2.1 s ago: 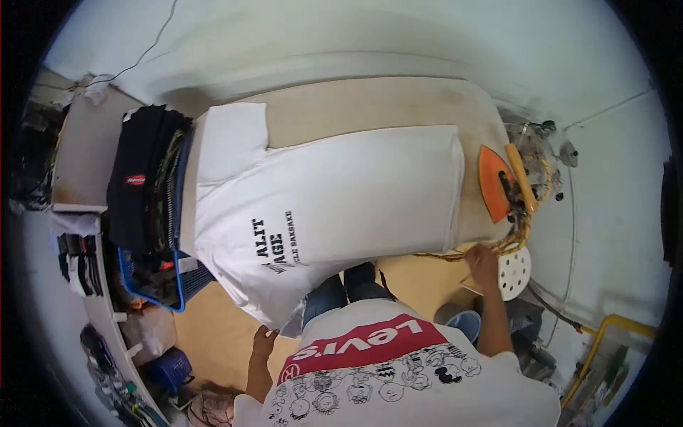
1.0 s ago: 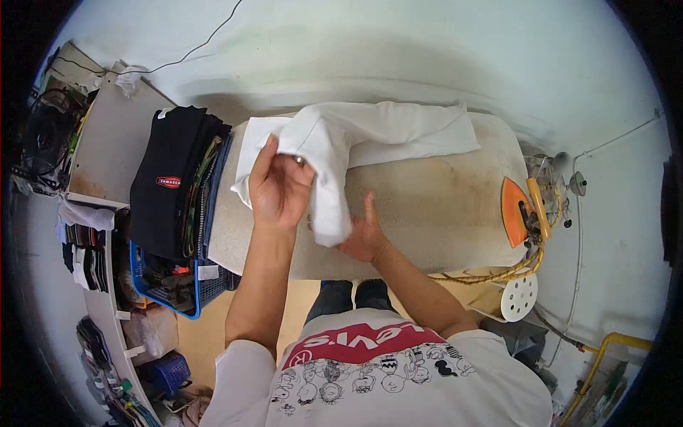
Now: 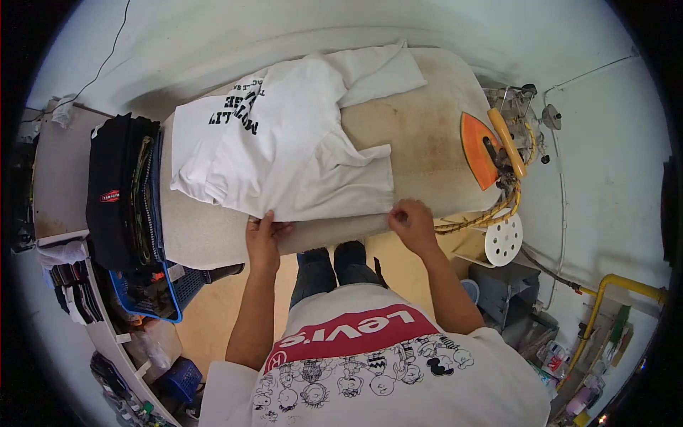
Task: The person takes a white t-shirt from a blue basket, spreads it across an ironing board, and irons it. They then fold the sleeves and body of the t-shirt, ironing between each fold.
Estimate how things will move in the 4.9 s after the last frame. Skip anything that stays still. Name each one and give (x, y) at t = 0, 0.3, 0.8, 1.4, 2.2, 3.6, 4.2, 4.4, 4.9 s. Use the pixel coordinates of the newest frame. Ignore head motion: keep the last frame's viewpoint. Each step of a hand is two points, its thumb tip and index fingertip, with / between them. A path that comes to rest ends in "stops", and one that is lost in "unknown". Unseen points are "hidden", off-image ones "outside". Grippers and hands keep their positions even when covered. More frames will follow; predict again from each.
white t-shirt: (293, 133) (291, 141) (295, 141) (299, 147) (299, 142) (289, 144) (289, 140) (289, 142) (277, 140)
orange steam iron: (487, 149) (487, 149) (487, 149) (487, 149) (487, 149) (339, 202) (349, 200) (430, 147) (477, 140)
left hand: (269, 209)/(270, 205) (292, 226)/(280, 220) (372, 236)/(374, 225) (381, 245)/(385, 238) (336, 107)/(341, 99) (225, 190)/(224, 193) (232, 195)/(230, 195) (260, 207)/(257, 205) (263, 235)/(257, 206)
right hand: (390, 216)/(394, 214) (391, 184)/(395, 174) (401, 152)/(400, 148) (403, 160)/(399, 155) (400, 148)/(406, 137) (337, 207)/(351, 176) (349, 209)/(365, 187) (428, 125)/(444, 126) (402, 118)/(410, 76)

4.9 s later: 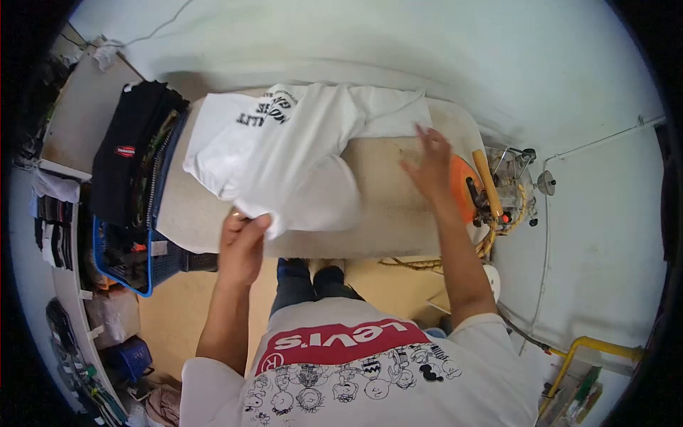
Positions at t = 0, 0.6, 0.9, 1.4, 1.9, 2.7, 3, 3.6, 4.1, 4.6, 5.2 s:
white t-shirt: (293, 149) (298, 342) (284, 185) (301, 171) (298, 177) (295, 13) (300, 102) (303, 170) (290, 170) (244, 177) (257, 165)
orange steam iron: (473, 189) (473, 189) (473, 189) (473, 189) (473, 189) (473, 189) (473, 189) (473, 189) (469, 188) (259, 138) (315, 190)
right hand: (406, 158)/(421, 122) (537, 240)/(529, 234) (526, 129)/(518, 103) (421, 271)/(420, 267) (396, 284)/(402, 273) (578, 29)/(569, 20) (506, 132)/(503, 113) (444, 226)/(442, 214) (480, 173)/(483, 171) (248, 118)/(267, 115) (312, 173)/(332, 179)

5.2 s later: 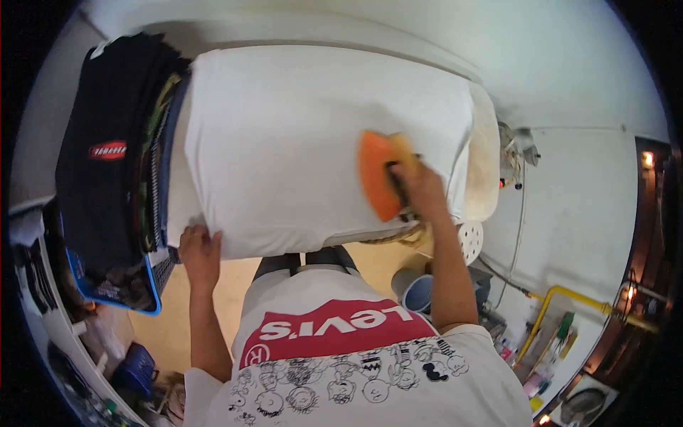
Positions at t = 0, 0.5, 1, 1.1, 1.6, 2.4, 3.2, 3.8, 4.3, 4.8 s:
white t-shirt: (326, 149) (350, 152) (380, 142) (380, 142) (363, 140) (366, 143) (357, 146) (387, 154) (349, 197) (344, 159)
orange steam iron: (386, 175) (445, 188) (344, 182) (361, 154) (448, 148) (456, 127) (495, 171) stops
left hand: (217, 231)/(206, 233) (316, 243)/(310, 234) (277, 225)/(275, 215) (246, 202)/(244, 192) (194, 187)/(187, 188) (187, 182)/(189, 186) (186, 194)/(181, 202) (193, 215)/(193, 225) (219, 300)/(222, 305) (188, 151)/(179, 143)
right hand: (398, 162)/(405, 164) (464, 177)/(460, 183) (341, 200)/(352, 181) (362, 149)/(373, 138) (462, 134)/(461, 147) (472, 111)/(468, 123) (511, 164)/(517, 164) (469, 193)/(480, 191) (450, 256)/(454, 252) (514, 166)/(525, 161)

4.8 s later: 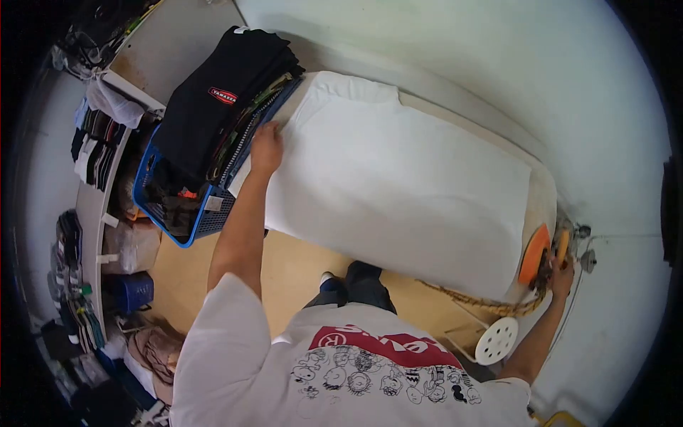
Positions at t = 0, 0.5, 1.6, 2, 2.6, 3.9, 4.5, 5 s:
white t-shirt: (395, 187) (368, 179) (368, 158) (400, 184) (455, 209) (413, 181) (396, 173) (370, 170)
orange steam iron: (542, 256) (506, 248) (325, 205) (369, 225) (513, 232) (448, 157) (416, 123) (350, 112)
left hand: (278, 130)/(275, 122) (288, 114)/(282, 117) (387, 108)/(394, 104) (421, 194)/(428, 200) (522, 165)/(525, 164) (401, 100)/(396, 95) (385, 91)/(389, 89) (284, 101)/(290, 97)
right hand: (560, 253)/(572, 249) (513, 233)/(518, 230) (303, 214)/(321, 199) (358, 228)/(379, 223) (532, 223)/(535, 228) (455, 144)/(465, 142) (418, 105)/(428, 103) (339, 98)/(352, 94)

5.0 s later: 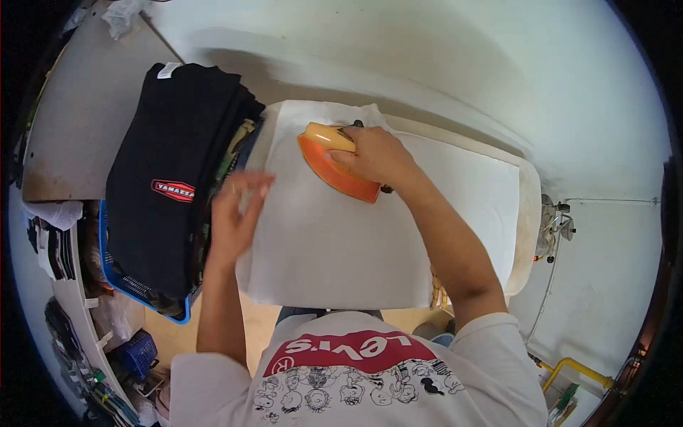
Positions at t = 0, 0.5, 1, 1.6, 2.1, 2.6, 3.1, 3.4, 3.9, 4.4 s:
white t-shirt: (368, 213) (368, 213) (393, 224) (420, 243) (417, 275) (401, 298) (397, 258) (400, 235) (438, 229) (458, 36)
orange steam iron: (337, 160) (296, 182) (496, 181) (530, 233) stops
left hand: (263, 188)/(270, 179) (272, 308)/(262, 291) (288, 313)/(277, 297) (281, 350)/(272, 339) (272, 368)/(266, 357) (277, 391)/(273, 382) (221, 343)/(226, 328) (240, 268)/(226, 261) (223, 259)/(226, 260) unknown
right hand: (332, 162)/(343, 144) (282, 185)/(295, 163) (514, 165)/(514, 173) (547, 233)/(556, 228) (482, 298)/(482, 287) (482, 346)/(492, 335) (532, 276)/(531, 269) (505, 271)/(498, 263) (555, 262)/(553, 241) (645, 181)/(641, 169)

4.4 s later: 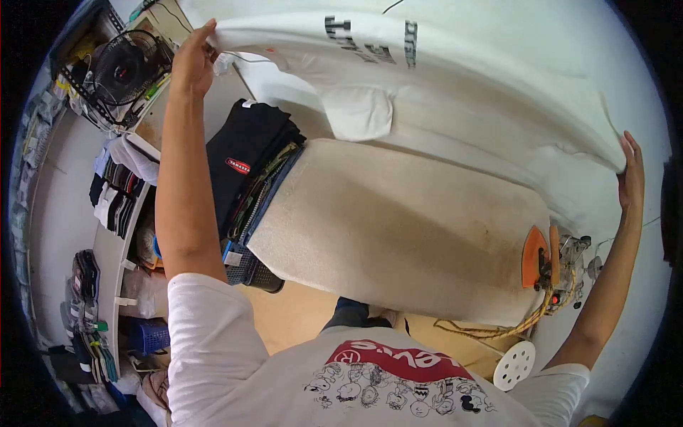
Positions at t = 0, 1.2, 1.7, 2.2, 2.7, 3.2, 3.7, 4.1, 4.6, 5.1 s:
white t-shirt: (427, 80) (440, 250) (441, 246) (421, 237) (376, 217) (349, 203) (373, 206) (373, 192) (372, 191) (401, 222)
left hand: (209, 18)/(215, 21) (258, 254)/(259, 251) (267, 257)/(266, 256) (265, 256)/(266, 254) (291, 246)/(292, 242) (271, 213)/(291, 221) (285, 207)/(286, 212) (280, 235)/(277, 235) (279, 239)/(278, 225) (322, 138)/(322, 133)
right hand: (623, 136)/(622, 133) (522, 304)/(523, 301) (519, 273)/(521, 268) (484, 274)/(499, 254) (379, 199)/(383, 191) (325, 285)/(319, 274) (369, 239)/(371, 231) (340, 274)/(330, 261) (338, 274)/(330, 260) (491, 185)/(498, 172)

